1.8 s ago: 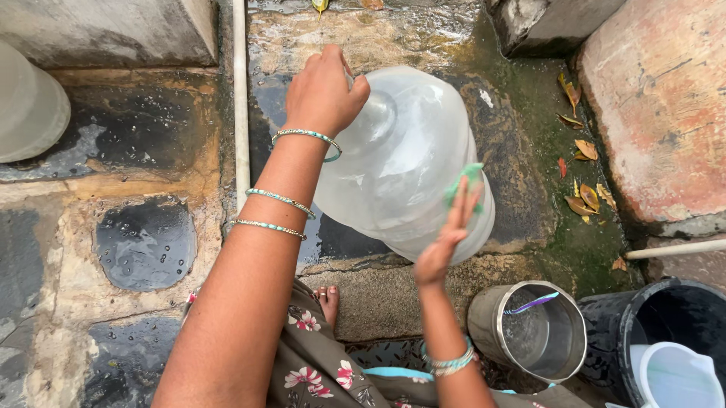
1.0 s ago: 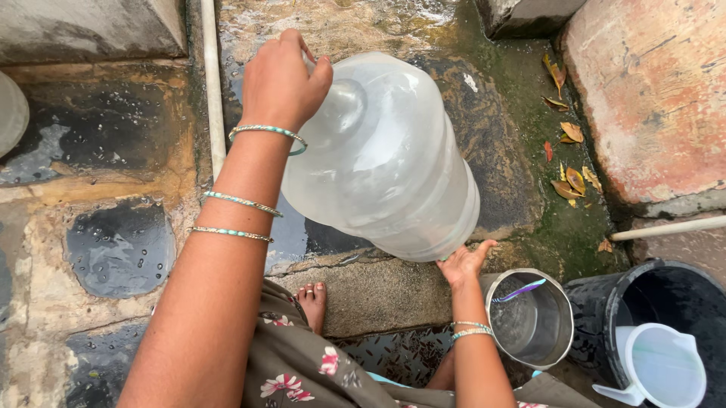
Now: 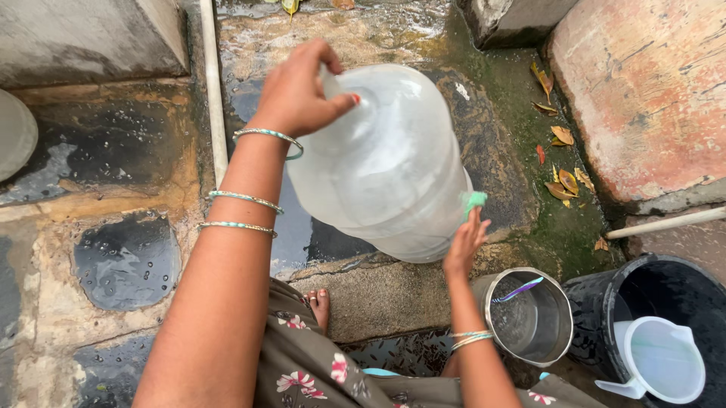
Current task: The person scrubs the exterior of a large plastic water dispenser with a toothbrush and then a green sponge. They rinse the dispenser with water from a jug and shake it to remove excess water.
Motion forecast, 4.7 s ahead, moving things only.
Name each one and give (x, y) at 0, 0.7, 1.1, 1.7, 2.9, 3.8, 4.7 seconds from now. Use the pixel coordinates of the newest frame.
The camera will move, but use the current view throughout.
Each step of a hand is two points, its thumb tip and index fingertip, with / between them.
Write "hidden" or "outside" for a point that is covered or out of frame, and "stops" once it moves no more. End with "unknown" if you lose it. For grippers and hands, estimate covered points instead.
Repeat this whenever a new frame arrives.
large translucent plastic water bottle: (380, 161) (399, 159) (399, 169) (406, 181) (375, 169) (374, 174) (366, 165)
green scrub sponge: (473, 204) (391, 196) (429, 105) (452, 98) hidden (403, 201) (398, 213)
left hand: (353, 101)/(329, 73) (377, 97)/(352, 71) (388, 94)/(365, 77) (393, 126)/(381, 102) (320, 98)/(301, 85) (320, 79)/(301, 77) (314, 69)/(274, 68)
right hand: (468, 222)/(477, 201) (361, 242)/(375, 192) (401, 138)/(416, 100) (488, 98)/(447, 97) (485, 249)/(435, 227) (388, 268)/(408, 205) (357, 259)/(393, 209)

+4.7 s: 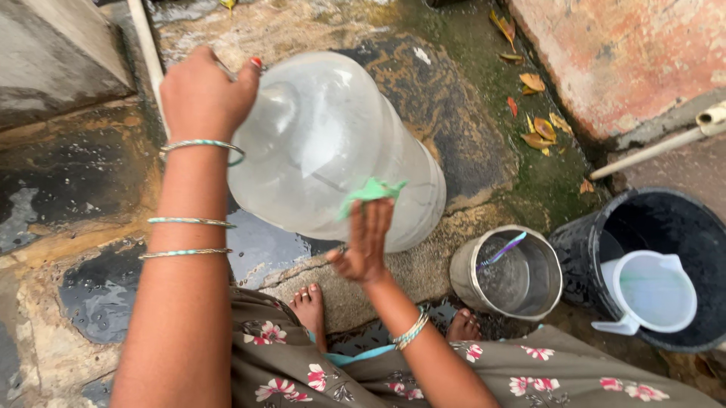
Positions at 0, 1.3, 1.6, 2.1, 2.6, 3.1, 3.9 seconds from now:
large translucent plastic water bottle: (332, 153) (337, 148) (338, 147) (361, 138) (370, 142) (387, 138) (359, 132)
green scrub sponge: (370, 196) (380, 172) (409, 191) (390, 185) (407, 63) (311, 158) (422, 176)
left hand: (255, 64)/(215, 70) (260, 81)/(238, 77) (266, 79)/(246, 76) (327, 71)/(302, 64) (366, 87)/(338, 78) (370, 74)/(350, 72) (319, 62)/(307, 60)
right hand: (337, 250)/(364, 192) (388, 224)/(392, 165) (382, 218)/(412, 187) (368, 241)/(400, 188) (420, 72)/(405, 52) (265, 213)/(275, 169) (389, 226)/(420, 175)

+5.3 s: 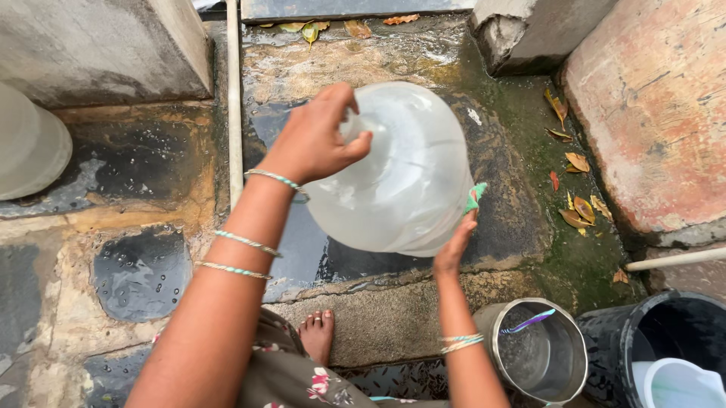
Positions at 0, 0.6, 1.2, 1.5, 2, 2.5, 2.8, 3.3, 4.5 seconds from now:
large translucent plastic water bottle: (390, 169) (377, 173) (374, 192) (373, 191) (372, 186) (379, 195) (370, 198) (368, 191) (361, 195)
green scrub sponge: (475, 197) (456, 205) (470, 219) (477, 225) (465, 222) (471, 226) (475, 229) (438, 238) (461, 266)
left hand: (369, 137)/(349, 111) (328, 149)/(311, 118) (338, 125)/(312, 108) (329, 119)/(302, 105) (324, 117)/(293, 103) (335, 112)/(313, 103) (331, 118)/(304, 107) (308, 116)/(289, 106) (298, 118)/(278, 107)
right hand: (470, 227)/(480, 201) (442, 241)/(458, 201) (520, 258)/(465, 244) (474, 235)/(476, 215) (446, 234)/(469, 217) (500, 265)/(451, 257) (490, 238)/(476, 226) (403, 269)/(433, 240) (505, 271)/(462, 251)

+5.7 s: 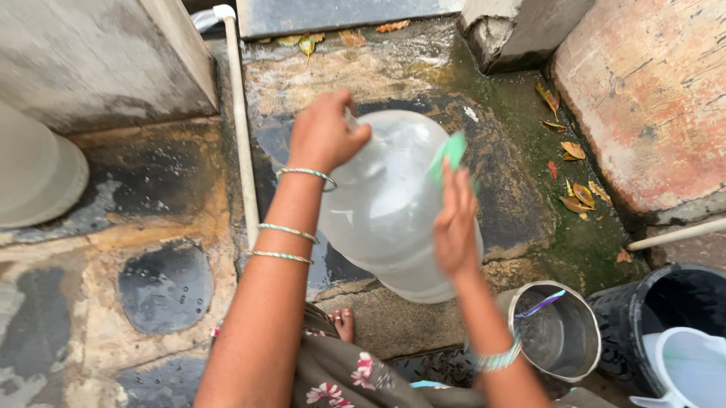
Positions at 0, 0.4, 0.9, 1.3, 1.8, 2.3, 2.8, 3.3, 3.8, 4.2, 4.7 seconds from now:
large translucent plastic water bottle: (395, 204) (401, 212) (413, 211) (408, 193) (385, 196) (391, 182) (381, 183) (383, 198) (396, 191) (413, 197) (422, 191)
green scrub sponge: (449, 156) (435, 164) (441, 142) (425, 196) (465, 243) (409, 234) (443, 282) (482, 228) (447, 236) (470, 141) (381, 221)
left hand: (364, 127)/(348, 114) (400, 126)/(386, 118) (411, 142)/(398, 115) (387, 137)/(373, 120) (334, 130)/(318, 119) (345, 114)/(318, 102) (324, 109)/(295, 105) (337, 122)/(311, 112) (348, 117)/(320, 111) (392, 134)/(369, 116) (397, 126)/(374, 109)
right hand: (445, 215)/(447, 161) (385, 226)/(412, 166) (423, 165)/(439, 140) (376, 217)/(406, 174) (474, 247)/(462, 242) (389, 279)/(423, 228) (490, 256)/(445, 254) (501, 234)/(491, 228) (423, 260)/(450, 233) (515, 150)/(471, 145) (339, 284)/(357, 218)

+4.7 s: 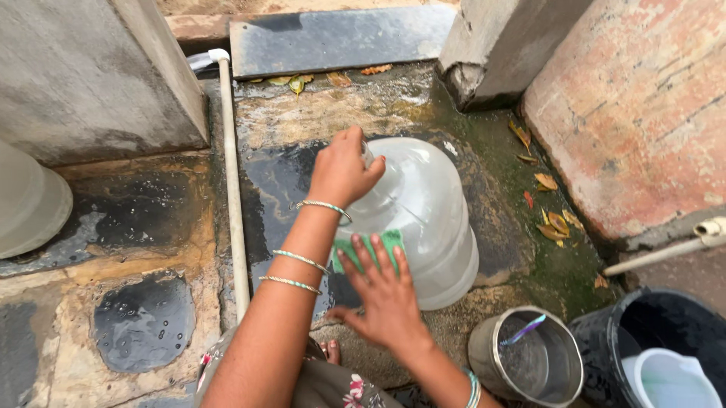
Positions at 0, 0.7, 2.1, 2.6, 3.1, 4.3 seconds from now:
large translucent plastic water bottle: (406, 220) (396, 223) (392, 217) (386, 214) (387, 222) (398, 218)
green scrub sponge: (368, 249) (449, 213) (420, 228) (464, 279) (467, 248) (390, 261)
left hand: (382, 159)/(359, 143) (365, 166)/(346, 150) (352, 161)/(340, 156) (340, 161)/(327, 155) (360, 171)/(344, 148) (370, 161)/(350, 144)
right hand: (325, 314)/(344, 247) (428, 256)/(450, 208) (407, 280)/(416, 229) (478, 273)/(463, 266) (479, 253)/(467, 240) (360, 298)/(372, 254)

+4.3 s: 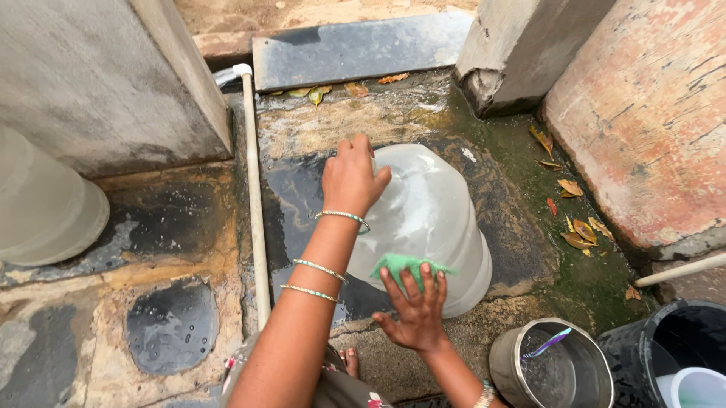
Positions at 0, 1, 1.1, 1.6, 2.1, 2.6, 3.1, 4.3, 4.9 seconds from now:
large translucent plastic water bottle: (415, 227) (430, 222) (412, 226) (400, 232) (395, 225) (400, 234) (407, 226) (388, 229) (396, 231)
green scrub sponge: (407, 270) (389, 235) (426, 227) (485, 254) (484, 261) (480, 322) (469, 246) (475, 255) (476, 250)
left hand: (387, 170)/(367, 154) (408, 184)/(396, 173) (399, 187)/(387, 174) (370, 184)/(362, 175) (359, 181)/(343, 174) (371, 169)/(349, 171) (376, 165)/(353, 154) (360, 175)/(332, 154) (369, 181)/(349, 161)
right hand: (377, 306)/(388, 263) (375, 280)/(387, 237) (412, 272)/(424, 226) (495, 273)/(493, 242) (481, 276)/(488, 257) (511, 302)/(475, 294) (458, 277)/(473, 241) (477, 260)/(480, 248) (475, 254)/(475, 240)

